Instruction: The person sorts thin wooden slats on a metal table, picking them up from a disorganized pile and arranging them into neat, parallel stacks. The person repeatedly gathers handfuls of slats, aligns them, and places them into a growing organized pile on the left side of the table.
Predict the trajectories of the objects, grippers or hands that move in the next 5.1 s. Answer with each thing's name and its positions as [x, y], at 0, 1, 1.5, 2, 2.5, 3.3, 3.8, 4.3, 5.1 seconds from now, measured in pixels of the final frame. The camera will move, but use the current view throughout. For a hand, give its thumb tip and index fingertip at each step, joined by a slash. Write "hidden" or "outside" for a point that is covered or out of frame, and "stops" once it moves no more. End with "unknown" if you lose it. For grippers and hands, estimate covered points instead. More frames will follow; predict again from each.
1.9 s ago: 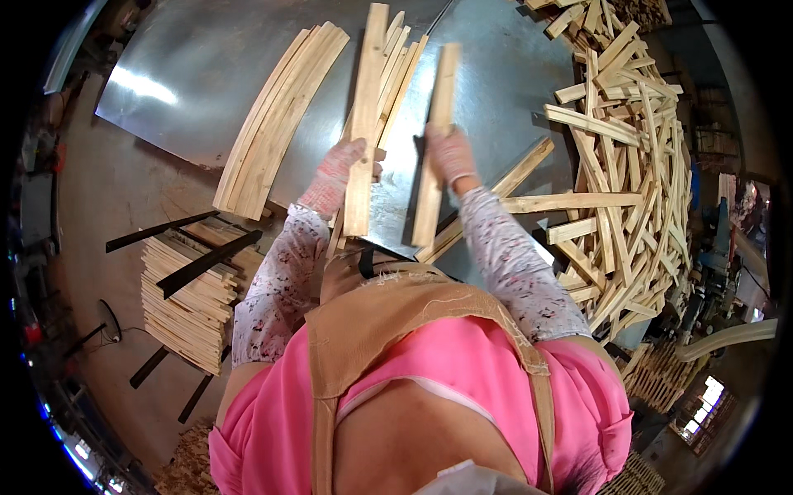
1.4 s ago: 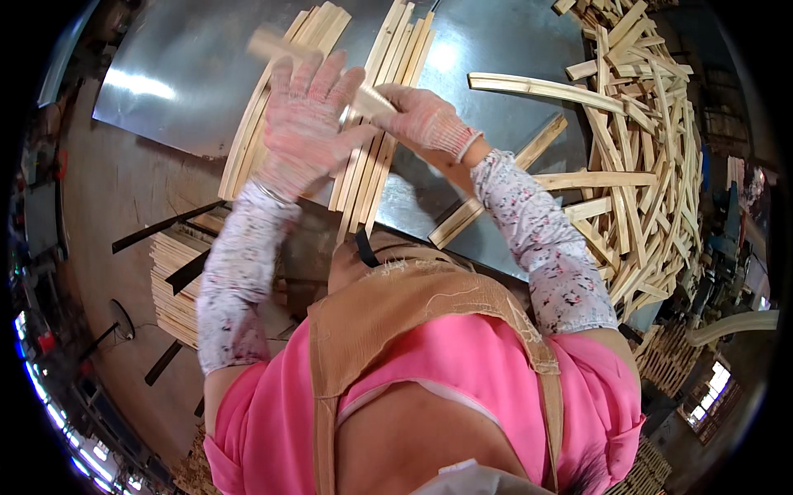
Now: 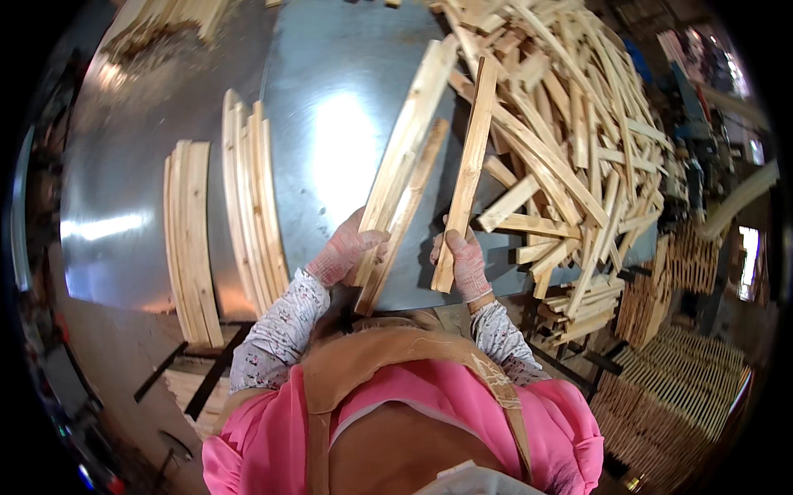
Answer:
brown-streaked slat: [404, 217] [404, 217] [429, 214] [627, 281] [597, 321] hidden hidden hidden hidden
tan wooden slat: [468, 171] [224, 257] [197, 251] hidden hidden hidden hidden hidden hidden
pale curved slats: [403, 148] [285, 224] [289, 221] hidden hidden hidden hidden hidden hidden
curved wooden slat: hidden hidden hidden hidden hidden [523, 136] [456, 119] [296, 242] hidden
pair of tan slats: hidden hidden hidden hidden hidden [549, 165] [521, 138] [401, 189] hidden
left hand: [385, 232]/[386, 212] [250, 249]/[246, 233] [221, 272]/[194, 254] [517, 208]/[510, 175] [531, 178]/[516, 147] [543, 211]/[534, 188] [411, 148]/[404, 129] [300, 264]/[266, 251] [448, 195]/[437, 183]
right hand: [448, 228]/[442, 224] [296, 285]/[298, 251] [427, 259]/[456, 231] [620, 291]/[622, 287] [593, 318]/[590, 318] [606, 292]/[606, 294] [524, 169]/[527, 137] [386, 169]/[400, 157] [497, 182]/[492, 168]

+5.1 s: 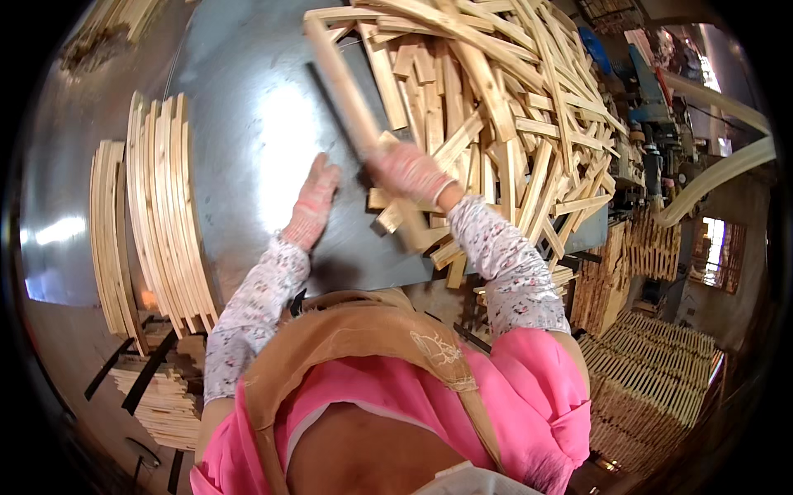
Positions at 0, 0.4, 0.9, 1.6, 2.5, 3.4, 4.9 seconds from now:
wooden slat: [365, 130] [213, 188] hidden hidden hidden hidden hidden
small bunch of slats: hidden [418, 32] [305, 133] [206, 194] hidden hidden hidden
few curved slats: hidden hidden [398, 23] [312, 19] hidden hidden hidden
curved wooden slat: hidden hidden hidden hidden [357, 59] [225, 194] hidden
wooden slat: hidden hidden hidden hidden [418, 83] [241, 194] hidden
left hand: [327, 174]/[321, 162] [223, 225]/[199, 219] [311, 157]/[306, 162] [235, 221]/[207, 208] [312, 80]/[299, 45] [251, 264]/[224, 235] [244, 249]/[210, 234]
right hand: [382, 157]/[381, 143] [444, 78]/[453, 43] [332, 176]/[321, 163] [345, 44]/[349, 21] [404, 91]/[407, 95] [294, 204]/[294, 183] [251, 270]/[258, 254]

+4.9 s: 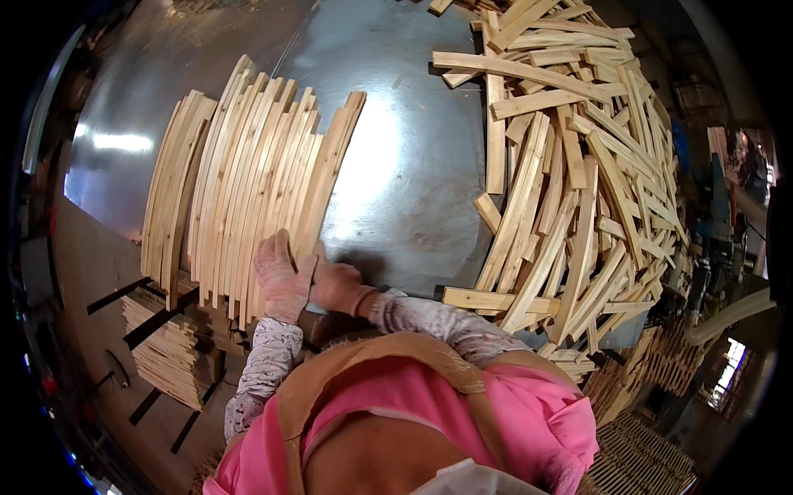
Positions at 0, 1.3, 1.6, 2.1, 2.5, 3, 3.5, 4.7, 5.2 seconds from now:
narrow stack of curved slats: [171, 186] [171, 186] [171, 186] [171, 186] [175, 181] [143, 172] [140, 189] stops
dark-edged curved slat: hidden [323, 184] [198, 203] [176, 229] [183, 191] [147, 172] [143, 184] hidden hidden
long wooden slat: hidden [366, 199] [308, 230] [321, 227] [321, 227] [321, 227] hidden hidden hidden
pair of thin slats: hidden hidden hidden [490, 87] [490, 87] [417, 93] [414, 139] [149, 180] [144, 229]
long curved slat: [520, 72] [520, 72] [520, 72] [520, 72] [520, 72] [520, 72] [520, 72] [424, 63] [345, 210]
left hand: [311, 258]/[281, 232] [312, 272]/[308, 251] [205, 285]/[192, 266] [182, 317]/[173, 299] [181, 252]/[174, 240] [159, 200]/[144, 186] [417, 206]/[414, 187] [152, 223]/[141, 218] [199, 201]/[184, 185]
right hand: [310, 279]/[321, 265] [353, 273]/[361, 240] [305, 290]/[314, 249] [320, 279]/[324, 243] [321, 278]/[324, 245] [438, 141]/[437, 101] [408, 121]/[417, 126] [452, 96]/[447, 67] [345, 269]/[348, 252]

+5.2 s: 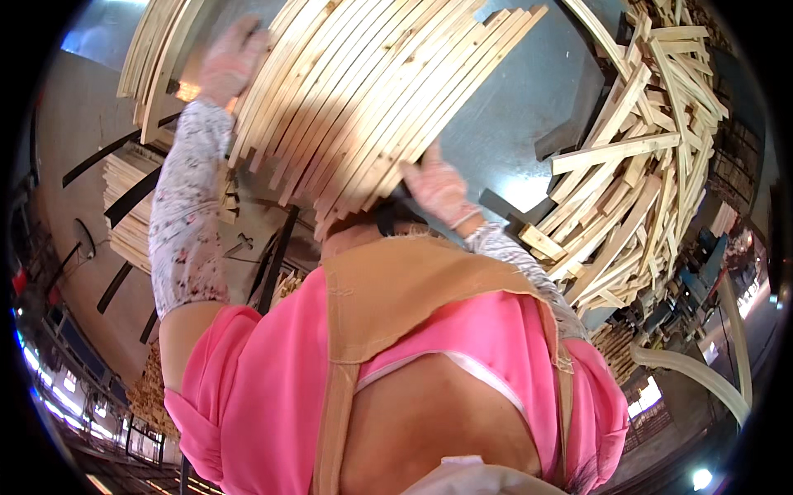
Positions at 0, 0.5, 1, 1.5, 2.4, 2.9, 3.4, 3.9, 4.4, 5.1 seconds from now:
handful of curved slats: hidden hidden [432, 123] [466, 127] [479, 110] [484, 82] outside outside [195, 13] hidden
wooden slat: hidden hidden hidden hidden hidden [545, 1] [545, 1] [506, 58] [428, 97] hidden
flat wooden slat: hidden hidden hidden hidden [577, 85] [577, 85] [577, 85] [577, 85] [511, 90] hidden
pair of curved slats: hidden hidden hidden hidden hidden hidden hidden [641, 126] [641, 126] [496, 129]
left hand: [263, 33]/[245, 11] [293, 199]/[296, 203] [276, 201]/[289, 196] [360, 226]/[362, 221] [422, 213]/[412, 203] [370, 180]/[366, 144] [215, 49]/[187, 26] [225, 30]/[206, 9] [293, 18]/[271, 7] [295, 16]/[273, 6]
right hand: [427, 163]/[436, 147] [563, 110]/[586, 110] [453, 98]/[456, 79] [457, 99]/[442, 103] [464, 107]/[465, 95] [480, 136]/[479, 108] outside [490, 103]/[514, 92] [478, 128]/[497, 127] [465, 130]/[496, 128]

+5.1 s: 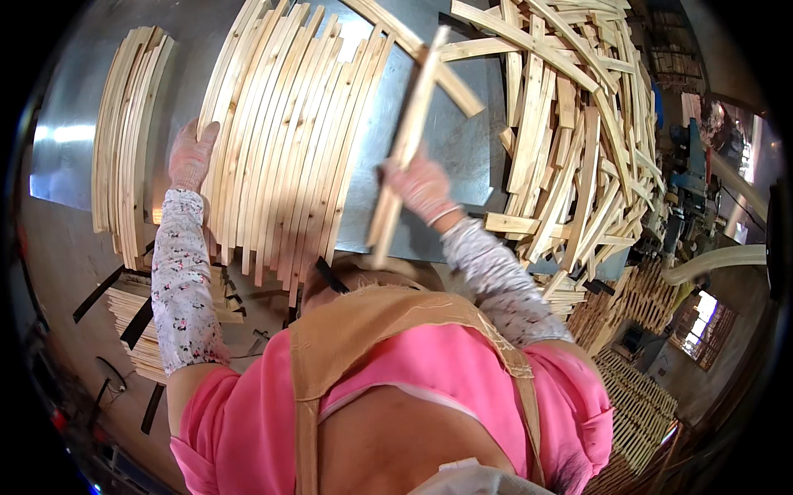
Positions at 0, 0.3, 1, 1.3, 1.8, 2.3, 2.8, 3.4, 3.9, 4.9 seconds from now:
wide bundle of curved slats: [291, 142] [291, 142] [300, 173] [304, 189] [324, 87] [285, 128] [318, 159] [283, 141] stops
pair of curved slats: [406, 146] [364, 158] hidden hidden hidden hidden hidden hidden hidden hidden
curved wooden slat: [415, 49] [414, 55] [374, 184] hidden hidden hidden hidden hidden hidden hidden
thin curved slat: hidden hidden hidden hidden hidden hidden hidden hidden [290, 84] [155, 153]
left hand: [216, 124]/[198, 119] [216, 123]/[198, 119] [228, 103]/[221, 90] [239, 128]/[234, 95] unknown
right hand: [387, 160]/[417, 145] [419, 96]/[433, 80] [370, 129]/[403, 114] [374, 130]/[399, 111] [519, 3]/outside [443, 104]/[454, 78] [411, 179]/[405, 166] [303, 49]/[310, 32] outside [313, 28]/[311, 21]

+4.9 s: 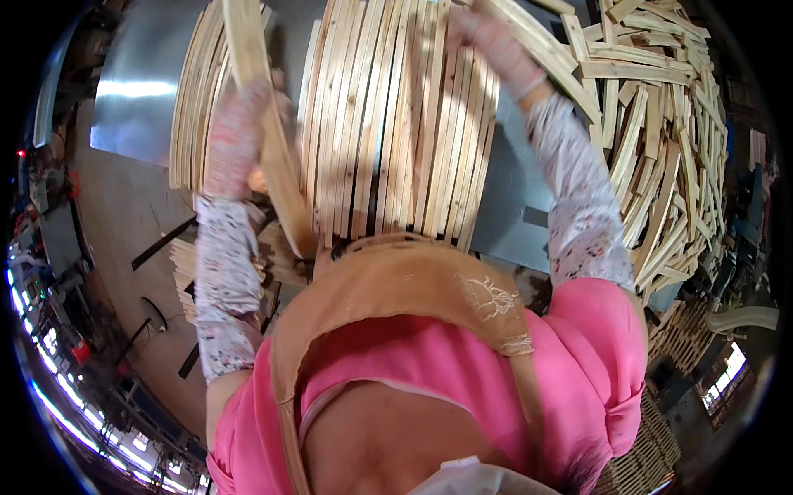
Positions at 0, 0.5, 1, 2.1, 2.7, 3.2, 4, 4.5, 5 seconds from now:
pair of pale slats: [428, 111] [369, 119] [279, 107] [240, 102] hidden hidden hidden hidden hidden
pair of wooden slats: hidden hidden hidden hidden [484, 100] [490, 85] [333, 99] [315, 132] [250, 92]
brownish wooden slat: hidden hidden hidden hidden hidden [453, 146] [453, 146] [453, 146] [481, 139]
left hand: [273, 82]/[276, 76] [292, 40]/[286, 18] [283, 158]/[256, 111] [311, 142]/[290, 128] outside outside [167, 55]/[164, 30] [280, 162]/[267, 131] [241, 138]/[218, 116]
right hand: [444, 21]/[438, 11] [312, 10]/[302, 28] [265, 88]/[273, 81] [480, 41]/[491, 24] [487, 60]/[491, 54] [494, 87]/[478, 92] [294, 98]/[302, 36] [372, 121]/[366, 83] [484, 155]/[485, 149]

